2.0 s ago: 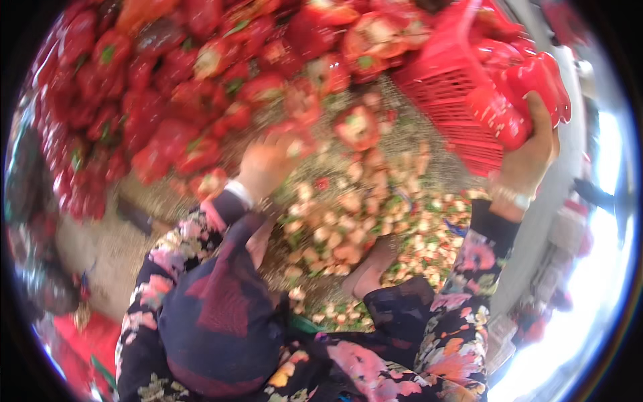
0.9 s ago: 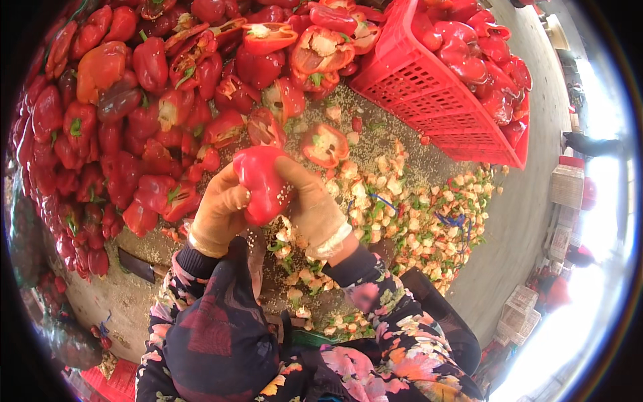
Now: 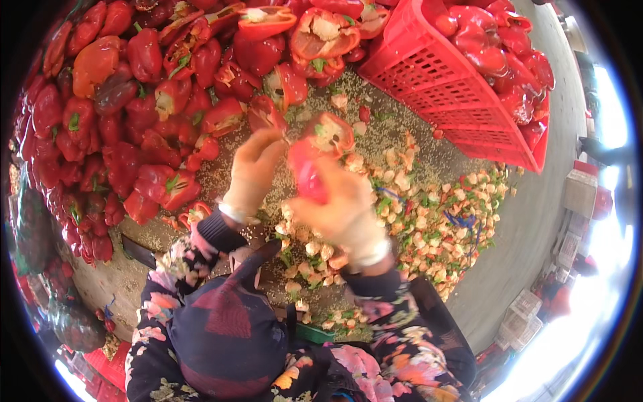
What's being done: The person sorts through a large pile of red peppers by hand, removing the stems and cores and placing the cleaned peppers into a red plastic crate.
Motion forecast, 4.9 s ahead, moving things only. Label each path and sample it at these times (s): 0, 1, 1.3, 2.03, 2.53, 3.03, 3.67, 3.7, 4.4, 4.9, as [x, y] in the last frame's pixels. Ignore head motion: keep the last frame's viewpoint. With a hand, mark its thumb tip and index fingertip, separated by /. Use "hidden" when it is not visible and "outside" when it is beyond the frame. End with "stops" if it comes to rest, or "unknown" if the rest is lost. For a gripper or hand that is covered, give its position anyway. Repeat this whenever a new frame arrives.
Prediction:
red pepper half: [309, 173] [315, 251] [265, 231] [238, 282] [254, 284] [303, 237] [496, 43] [493, 44] hidden hidden
red pepper half: [331, 134] [244, 210] [216, 226] [199, 265] [210, 265] [270, 205] outside outside [462, 5] [460, 9]
red pepper half: [265, 114] [265, 114] [265, 114] [265, 114] [265, 114] [265, 114] [265, 114] [265, 114] [273, 105] [290, 134]
left hand: [274, 147]/[282, 136] [208, 236]/[254, 188] [192, 219]/[243, 191] [185, 289]/[198, 235] [174, 261]/[193, 246] [197, 172]/[211, 164] [247, 134]/[244, 121] [251, 136]/[247, 123] [286, 128]/[274, 112] [288, 185]/[296, 168]
right hand: [301, 197]/[307, 167] [343, 251]/[298, 209] [256, 232]/[252, 174] [250, 311]/[214, 221] [255, 275]/[221, 234] [313, 226]/[282, 179] [487, 12]/outside [490, 1]/outside outside [293, 131]/[306, 99]

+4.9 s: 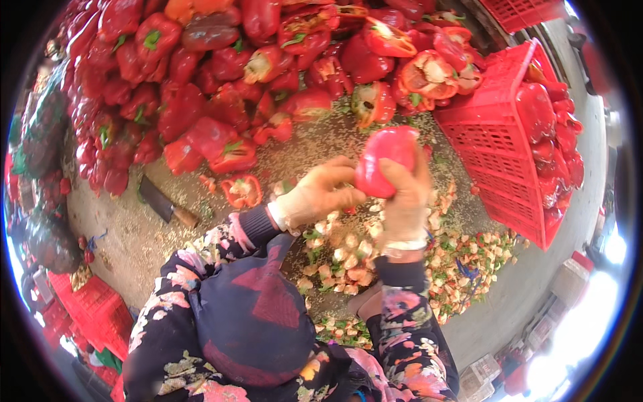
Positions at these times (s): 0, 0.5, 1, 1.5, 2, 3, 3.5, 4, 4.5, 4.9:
red pepper half: [386, 161] [401, 190] [300, 229] [302, 264] [307, 267] [335, 240] [390, 216] hidden hidden hidden
red pepper half: [233, 156] [233, 156] [250, 173] [274, 232] [282, 227] [329, 204] [405, 175] [554, 110] hidden hidden
small red pepper piece: [241, 190] [241, 190] [241, 190] [241, 190] [241, 190] [241, 190] [272, 189] [263, 203] [323, 222] [310, 222]
left hand: [357, 201]/[365, 189] [232, 176]/[230, 164] [252, 193]/[253, 177] [289, 188]/[309, 196] [264, 206]/[303, 200] [304, 246]/[313, 225] [275, 199]/[264, 180] [266, 200]/[263, 197] [324, 209]/[337, 186] [303, 215]/[320, 195]
right hand: [392, 160]/[401, 135] [400, 187]/[405, 162] [302, 232]/[304, 216] [305, 233]/[299, 188] [317, 231]/[312, 186] [364, 211]/[364, 184] [409, 185]/[436, 168] [558, 101]/[568, 110] [333, 185]/[321, 181] [347, 177]/[331, 179]

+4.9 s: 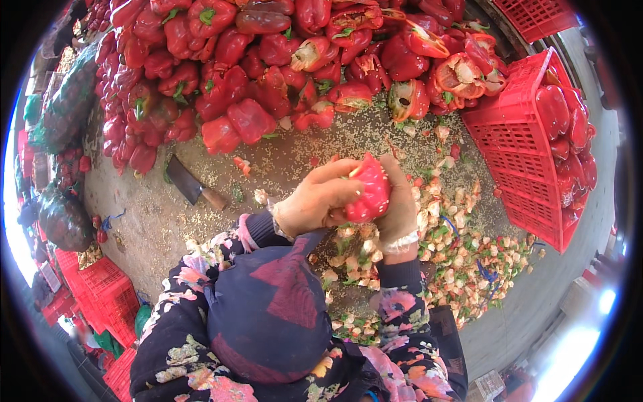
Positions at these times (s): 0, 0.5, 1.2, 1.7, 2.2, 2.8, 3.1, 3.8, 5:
small red pepper piece: [368, 188] [380, 183] [387, 223] [458, 238] [505, 168] hidden hidden hidden hidden
red pepper piece: [314, 117] [327, 121] [365, 178] [510, 199] [474, 130] hidden hidden hidden hidden
green and red pepper piece: hidden hidden [314, 106] [314, 106] [307, 106] [302, 106] [326, 121] [346, 176] [335, 131]
left hand: [355, 187]/[369, 171] [321, 129]/[320, 127] [364, 203]/[374, 169] [327, 178]/[338, 148] [332, 119]/[329, 98] [312, 126]/[307, 102] [326, 124]/[323, 118] [345, 171]/[355, 175] [307, 143]/[316, 135]
right hand: [394, 160]/[377, 161] [401, 159]/[389, 155] [386, 181]/[373, 165] [450, 184]/[441, 161] [495, 146]/[485, 135] [560, 122]/[563, 115] [521, 135]/[524, 121] [344, 191]/[347, 148] [359, 111]/[352, 104]

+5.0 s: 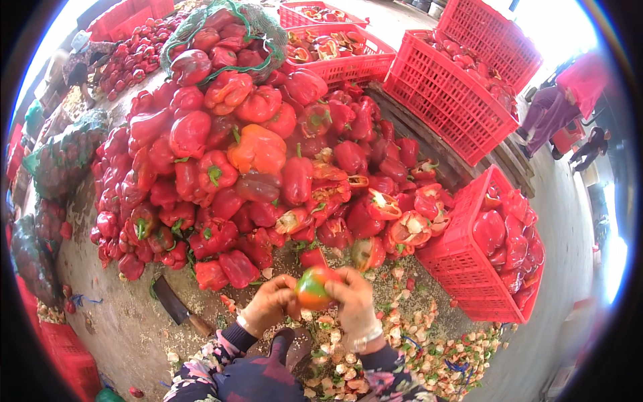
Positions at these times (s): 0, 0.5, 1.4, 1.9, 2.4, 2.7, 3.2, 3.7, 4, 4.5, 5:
red pepper half: [312, 257] [312, 257] [350, 317] [342, 326] [347, 324] [345, 322] [398, 320] [428, 294] [535, 241] hidden hidden
orange-green bell pepper: [368, 252] [368, 252] [368, 252] [368, 252] [368, 252] [368, 252] [384, 248] [319, 271] [292, 282] [341, 304] [354, 328]
left hand: [295, 295]/[301, 288] [299, 275]/[299, 272] [354, 328]/[349, 304] [337, 313]/[346, 312] [333, 332]/[344, 313] [328, 319]/[327, 310] [394, 261]/[383, 259] [310, 263]/[326, 259] [279, 269]/[298, 266] [309, 302]/[335, 289] [335, 372]/[340, 313]
right hand: [337, 276]/[331, 269] [363, 239]/[367, 230] [363, 294]/[346, 300] [344, 313]/[343, 302] [357, 308]/[351, 299] [375, 298]/[362, 300] [409, 301]/[404, 304] [455, 283]/[449, 278] [551, 244]/[551, 241] [427, 289]/[417, 276] [381, 315]/[370, 285]

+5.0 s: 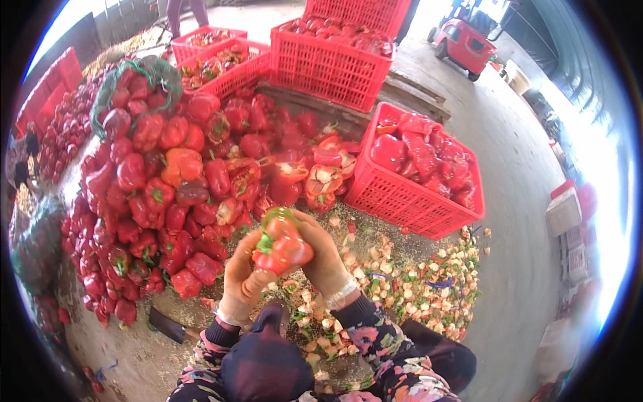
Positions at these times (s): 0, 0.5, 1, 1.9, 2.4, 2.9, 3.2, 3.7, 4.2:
orange-green bell pepper: [282, 242] [206, 344] [240, 386] [247, 269] [230, 282] [317, 237] [279, 246] [250, 255] [223, 226]
left hand: [277, 278]/[269, 236] [235, 365]/[190, 286] [280, 390]/[231, 341] [241, 229]/[254, 223] [215, 269]/[225, 246] [266, 317]/[246, 255] [230, 224]/[278, 216] [232, 251]/[266, 239] [217, 257]/[220, 256]
right hand: [301, 228]/[289, 213] [219, 292]/[203, 248] [284, 322]/[223, 290] [285, 237]/[254, 230] [254, 246]/[238, 236] [352, 208]/[328, 205] [301, 234]/[305, 209] [271, 242]/[263, 233] [259, 211]/[243, 211]

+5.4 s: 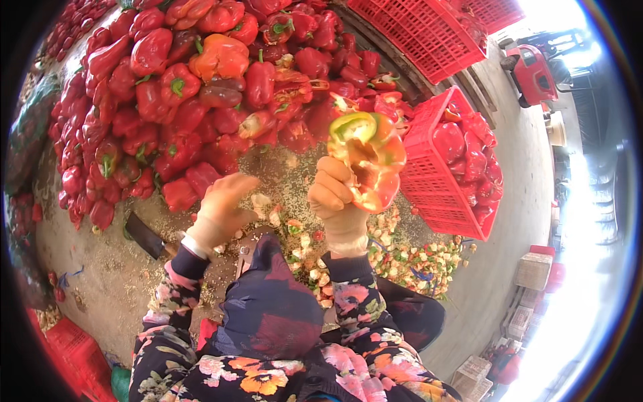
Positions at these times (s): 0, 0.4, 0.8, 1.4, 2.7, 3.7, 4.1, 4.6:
orange-green bell pepper: [366, 159] [308, 71] hidden hidden hidden hidden hidden hidden
large red bell pepper: [178, 154] [178, 154] [178, 154] [178, 154] [274, 179] [305, 185] [329, 180] [450, 137]
red pepper half with stem: [204, 178] [204, 178] [204, 178] [206, 179] [217, 197] stops
left hand: [253, 202]/[257, 184] [191, 174]/[210, 171] [229, 203]/[236, 209] [209, 202]/[205, 166] [261, 194]/[258, 184] [298, 179]/[296, 168] [265, 196]/[263, 177] [185, 163]/[188, 141]
right hand: [372, 156]/[355, 157] [362, 61]/[325, 53] [290, 103]/[284, 98] [312, 191]/[307, 194] [286, 194]/[286, 174] [308, 191]/[306, 182] [334, 175]/[334, 163] [456, 154]/[457, 147]

